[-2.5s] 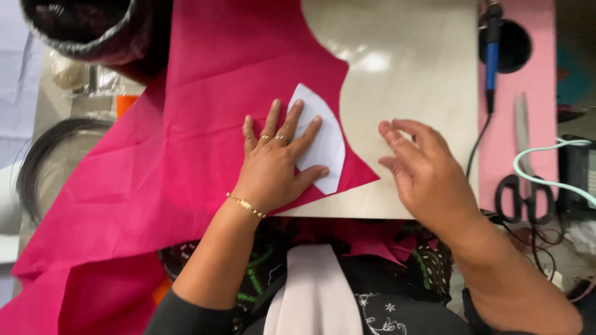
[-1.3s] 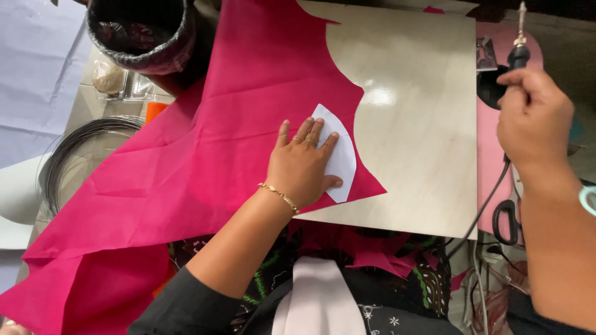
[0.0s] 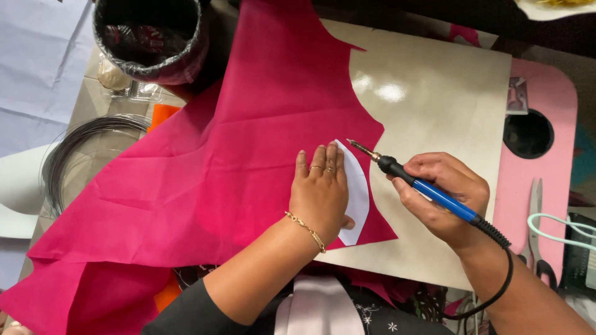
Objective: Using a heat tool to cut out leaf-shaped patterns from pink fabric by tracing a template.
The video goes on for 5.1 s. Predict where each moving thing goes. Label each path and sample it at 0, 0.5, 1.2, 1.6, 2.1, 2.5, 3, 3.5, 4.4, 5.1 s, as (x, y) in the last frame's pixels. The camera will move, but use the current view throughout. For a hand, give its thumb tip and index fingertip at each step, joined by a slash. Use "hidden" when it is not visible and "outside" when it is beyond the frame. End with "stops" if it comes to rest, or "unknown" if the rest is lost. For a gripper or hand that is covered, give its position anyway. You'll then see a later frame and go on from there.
blue and black soldering iron: (424, 187) (406, 173) (402, 174) (402, 168) (406, 172) (410, 176) (416, 183) (421, 188) (428, 193) (432, 199)
right hand: (394, 180)/(407, 173) (383, 172)/(394, 166) (380, 172)/(392, 166) (379, 169)/(387, 161) (384, 171)/(389, 163) (386, 178)/(392, 167) (392, 183)/(399, 176) (397, 187)/(403, 179) (401, 190)/(408, 183) (404, 194)/(411, 189)

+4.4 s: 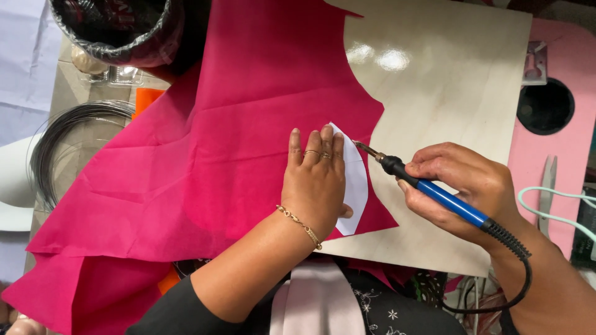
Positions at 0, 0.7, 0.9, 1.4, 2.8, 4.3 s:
blue and black soldering iron: (430, 189) (433, 195) (432, 199) (435, 199) (411, 168) (419, 171)
right hand: (400, 180)/(408, 173) (403, 185)/(412, 179) (404, 188)/(414, 184) (406, 188)/(415, 183) (384, 157)/(395, 154) (390, 161)/(401, 155)

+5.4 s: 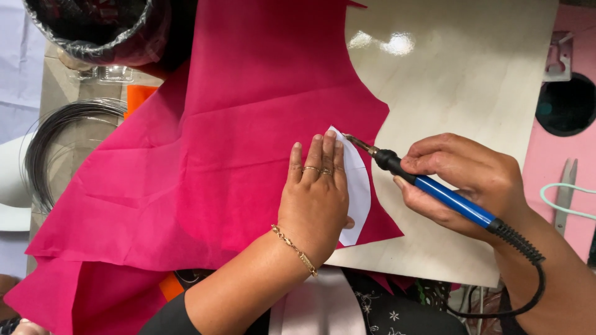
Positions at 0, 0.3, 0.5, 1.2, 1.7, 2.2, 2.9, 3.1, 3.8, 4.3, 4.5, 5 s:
blue and black soldering iron: (428, 185) (442, 202) (445, 212) (440, 229) (439, 234) (437, 241) (436, 247) (437, 251) (437, 256) (436, 271) (434, 274) (430, 284)
left hand: (349, 223)/(340, 144) (348, 222)/(339, 144) (348, 223)/(340, 144) (348, 223)/(349, 150) (350, 222)/(356, 156) stops
right hand: (397, 177)/(406, 169) (409, 191)/(421, 184) (410, 201)/(424, 194) (412, 211)/(423, 209) (413, 215)/(424, 216) (410, 220)/(422, 219) (411, 226)/(421, 226) (410, 231)/(421, 230) (410, 237)/(423, 235) (411, 250)/(424, 250) (412, 250)/(425, 256) (408, 260)/(421, 264)

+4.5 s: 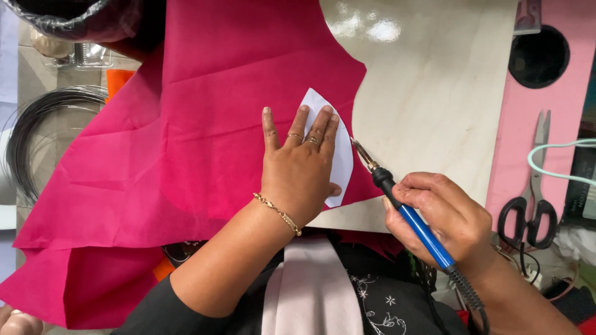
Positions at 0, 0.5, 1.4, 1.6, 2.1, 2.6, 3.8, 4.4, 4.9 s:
blue and black soldering iron: (410, 214) (406, 223) (399, 227) (398, 228) (394, 240) (388, 252) (378, 267) (379, 267) (374, 270)
left hand: (340, 189)/(336, 116) (341, 190)/(335, 116) (337, 188)/(343, 145) (336, 200)/(343, 144) (337, 200)/(342, 145) (339, 200)/(343, 143) (336, 199)/(341, 144) (334, 202)/(342, 166) (337, 202)/(338, 174)
right hand: (388, 194)/(400, 197) (385, 204)/(396, 205) (381, 207)/(390, 209) (379, 208)/(388, 209) (377, 218)/(386, 222) (371, 227)/(382, 229) (364, 244)/(373, 247) (365, 242)/(374, 247) (361, 244)/(370, 249)

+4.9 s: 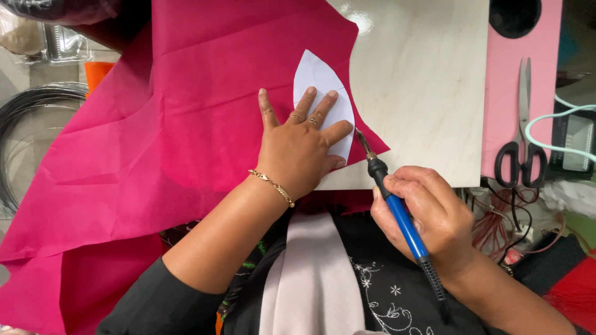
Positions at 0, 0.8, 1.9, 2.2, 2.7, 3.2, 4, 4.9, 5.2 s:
blue and black soldering iron: (396, 206) (422, 182) (396, 206) (391, 212) (387, 221) (383, 230) (380, 240) (376, 247) (376, 248)
left hand: (345, 161)/(343, 134) (340, 150)/(347, 132) (340, 151)/(346, 132) (339, 152)/(342, 134) (336, 149)/(336, 140) (337, 151)/(337, 139) stops
right hand: (380, 184)/(389, 185) (390, 165)/(402, 167) (374, 177)/(387, 185) (372, 183)/(384, 192) (369, 195)/(379, 201) (365, 204)/(377, 210) (361, 215)/(374, 222) (359, 220)/(370, 231) (358, 223)/(370, 233)

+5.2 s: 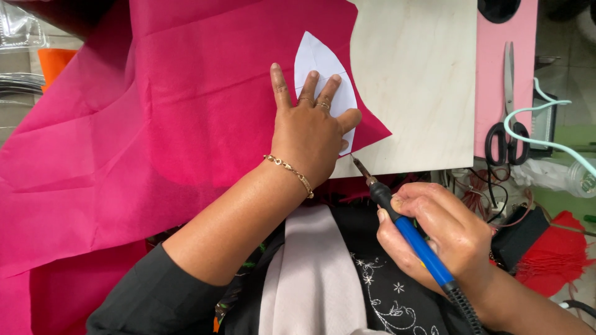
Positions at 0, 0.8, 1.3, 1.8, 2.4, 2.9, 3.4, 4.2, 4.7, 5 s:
blue and black soldering iron: (408, 229) (453, 123) (428, 99) (465, 59) (409, 7) (384, 4) (393, 1) outside outside outside
left hand: (346, 139)/(342, 125) (350, 138)/(345, 124) (350, 144)/(356, 110) (349, 144)/(355, 111) (347, 155)/(351, 86) (343, 156)/(338, 76) (340, 121)/(333, 81) (344, 107)/(333, 74) (363, 112)/(337, 74) (393, 129)/(335, 76)
right hand: (386, 205)/(401, 215) (401, 133)/(436, 119) (377, 123)/(418, 92) (407, 77)/(458, 49) (354, 44)/(396, 0) (345, 36)/outside (353, 25)/outside outside outside outside

